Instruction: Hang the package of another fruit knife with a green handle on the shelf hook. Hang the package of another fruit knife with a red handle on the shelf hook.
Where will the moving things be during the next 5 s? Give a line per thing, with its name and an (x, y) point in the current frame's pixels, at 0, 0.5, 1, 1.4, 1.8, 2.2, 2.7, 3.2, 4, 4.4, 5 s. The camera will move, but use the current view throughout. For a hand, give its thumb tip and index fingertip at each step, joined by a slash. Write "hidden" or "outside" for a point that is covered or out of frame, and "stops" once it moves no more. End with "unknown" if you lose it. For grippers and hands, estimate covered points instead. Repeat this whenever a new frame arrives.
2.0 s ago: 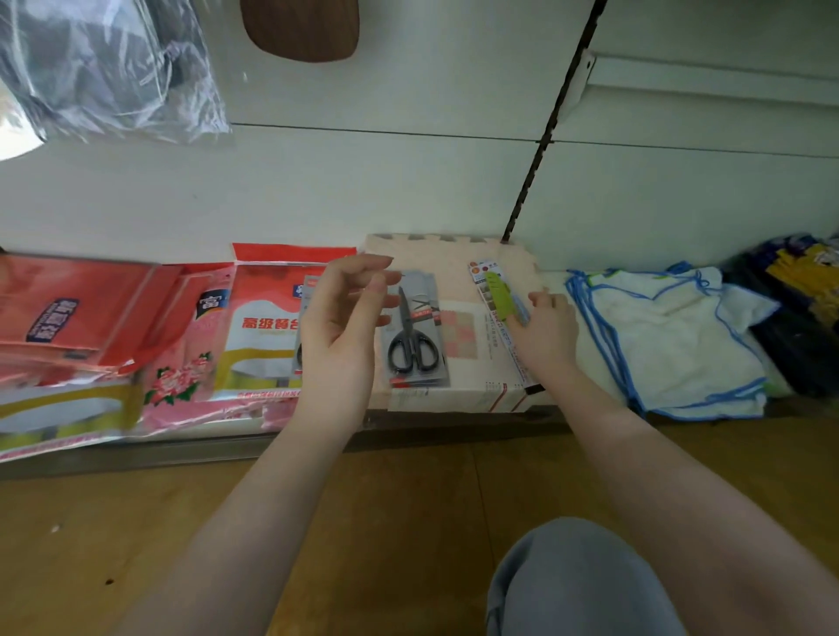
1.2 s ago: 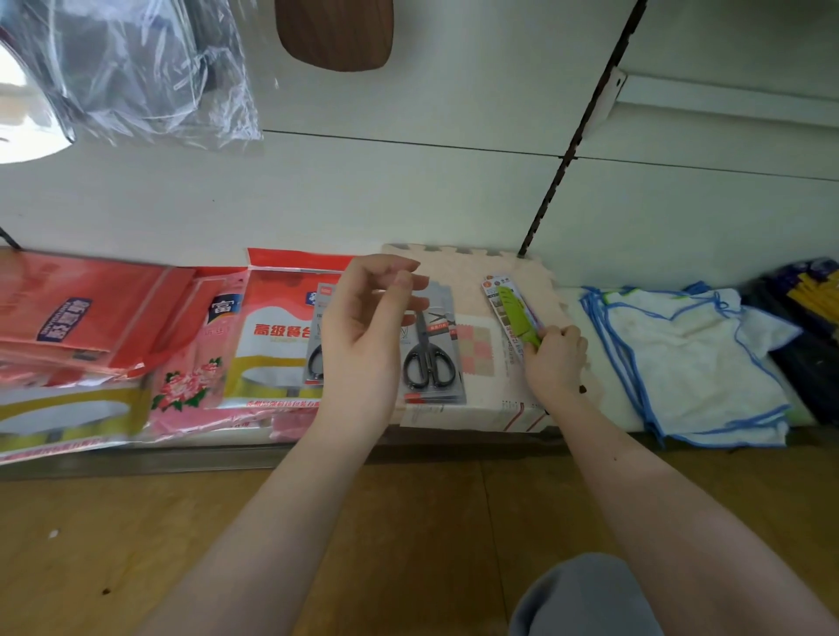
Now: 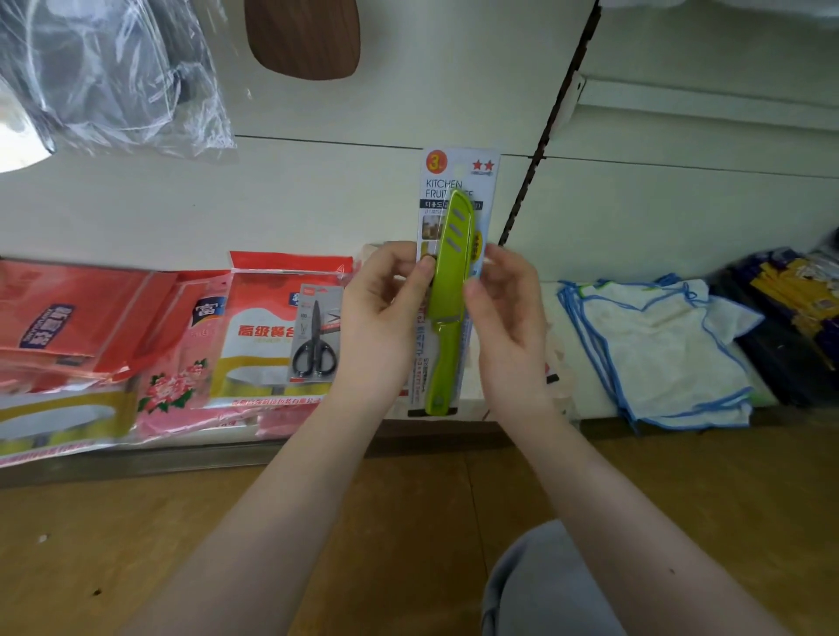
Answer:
green fruit knife package: (450, 288) (492, 149) outside outside outside outside outside outside stops
left hand: (427, 257)/(446, 257) (498, 60)/(528, 55) unknown
right hand: (464, 280)/(475, 245) (556, 25)/outside unknown

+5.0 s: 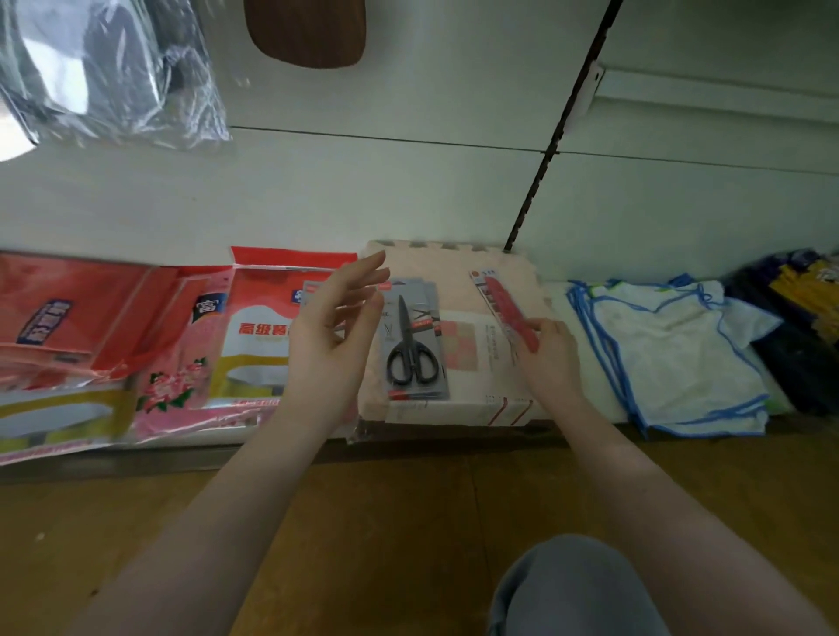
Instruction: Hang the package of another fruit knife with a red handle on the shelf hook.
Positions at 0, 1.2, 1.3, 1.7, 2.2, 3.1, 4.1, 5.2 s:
red fruit knife package: (515, 323) (439, 277) (418, 279) (421, 286) (544, 195) hidden hidden hidden
left hand: (377, 292)/(382, 250) (406, 287)/(395, 262) (403, 280)/(401, 265) (406, 282)/(419, 287) (463, 217)/(477, 212) unknown
right hand: (516, 333)/(523, 322) (436, 324)/(456, 312) (423, 332)/(444, 316) (442, 304)/(475, 277) (507, 159)/(527, 146) unknown

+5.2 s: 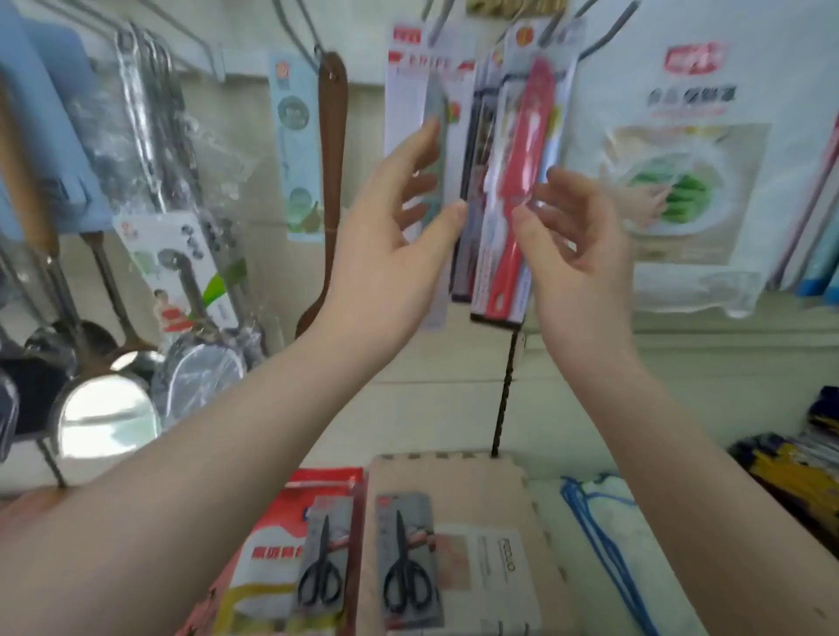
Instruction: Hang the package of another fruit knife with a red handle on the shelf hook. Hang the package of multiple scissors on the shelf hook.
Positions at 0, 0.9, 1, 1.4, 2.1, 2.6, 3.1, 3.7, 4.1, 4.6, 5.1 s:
gray scissors package: (324, 556) (319, 559) (318, 559) (317, 560) (321, 563) (321, 562) (326, 499) (383, 549) (408, 555) (434, 526) (424, 527)
gray scissors package: (406, 560) (406, 560) (406, 560) (406, 560) (399, 562) (398, 560) (399, 560) (414, 586) (386, 533) (406, 486) hidden
left hand: (461, 200)/(433, 118) (333, 509)/(321, 469) (336, 518)/(323, 481) (331, 556)/(303, 551) (330, 608)/(296, 594) (330, 603)/(282, 609) (336, 537)/(314, 533) (385, 578)/(378, 565) (417, 604)/(392, 569) (426, 507)/(401, 489) (412, 501)/(406, 476)
right hand: (520, 204)/(542, 171) (402, 499)/(407, 475) (403, 510)/(406, 488) (411, 539)/(416, 527) (378, 583)/(425, 556) (384, 580)/(416, 569) (378, 581)/(417, 567) (426, 528)/(433, 546) (391, 551)/(411, 553) (425, 549)/(441, 529) (416, 513)/(438, 487)

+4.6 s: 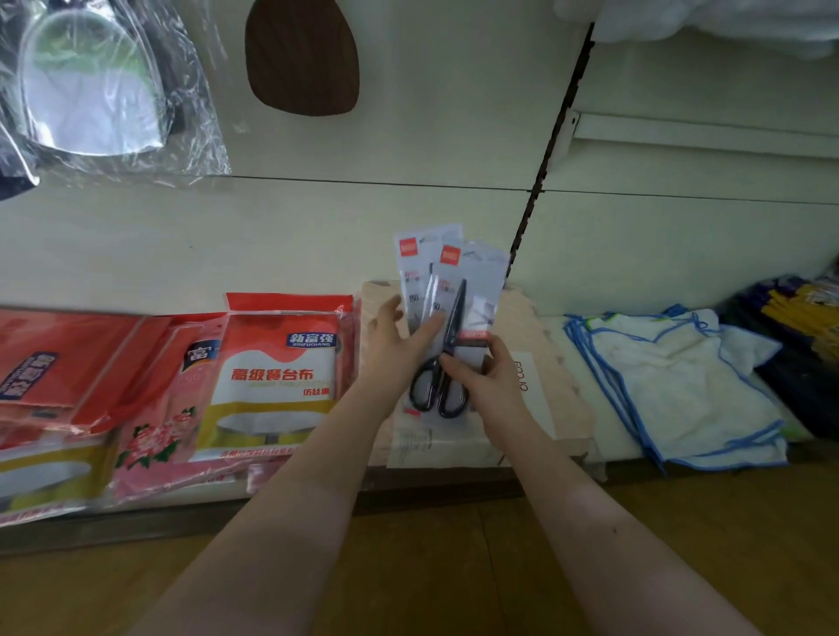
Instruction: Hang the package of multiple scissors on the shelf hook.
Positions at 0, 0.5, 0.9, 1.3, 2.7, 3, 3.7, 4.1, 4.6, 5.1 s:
left hand: (447, 307)/(409, 295) (429, 302)/(419, 276) (435, 300)/(435, 295) (420, 305)/(421, 298) unknown
right hand: (439, 358)/(457, 339) (432, 316)/(461, 288) (441, 313)/(459, 287) (428, 311)/(445, 284) unknown

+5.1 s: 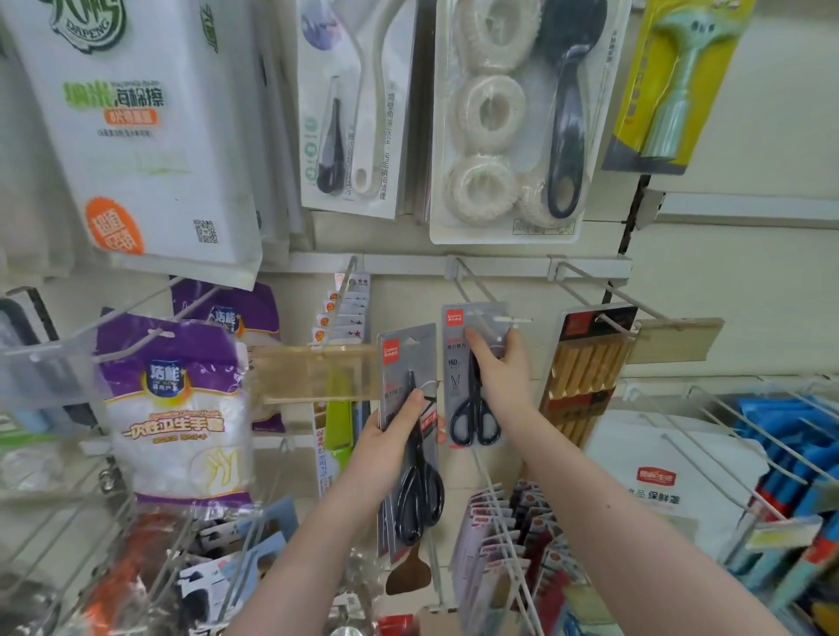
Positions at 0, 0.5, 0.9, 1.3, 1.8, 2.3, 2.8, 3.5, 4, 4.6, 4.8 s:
gray scissors package: (473, 375) (452, 377) (452, 377) (452, 377) (452, 377) hidden hidden hidden hidden hidden hidden
gray scissors package: (412, 439) (408, 468) (419, 533) (494, 483) (493, 452) (470, 389) (457, 374) stops
gray scissors package: hidden hidden hidden (394, 499) (392, 498) (391, 485) (419, 494) (456, 484) (485, 433) (493, 404) (488, 403)
left hand: (422, 390)/(430, 394) (430, 394)/(453, 415) (442, 446)/(451, 425) (414, 445)/(429, 445) (407, 445)/(433, 460) (414, 439)/(430, 426) (443, 451)/(453, 438) (474, 440)/(481, 421) (459, 395)/(459, 397) (470, 373)/(474, 376) (465, 375)/(466, 375)
right hand: (465, 326)/(476, 327) (493, 367)/(529, 345) (435, 464)/(444, 424) (500, 420)/(513, 403) (500, 397)/(510, 382) (489, 364)/(490, 360) (459, 422)/(443, 418) (481, 418)/(471, 412) (516, 385)/(512, 388) (524, 363)/(519, 365) (518, 364)/(514, 363)

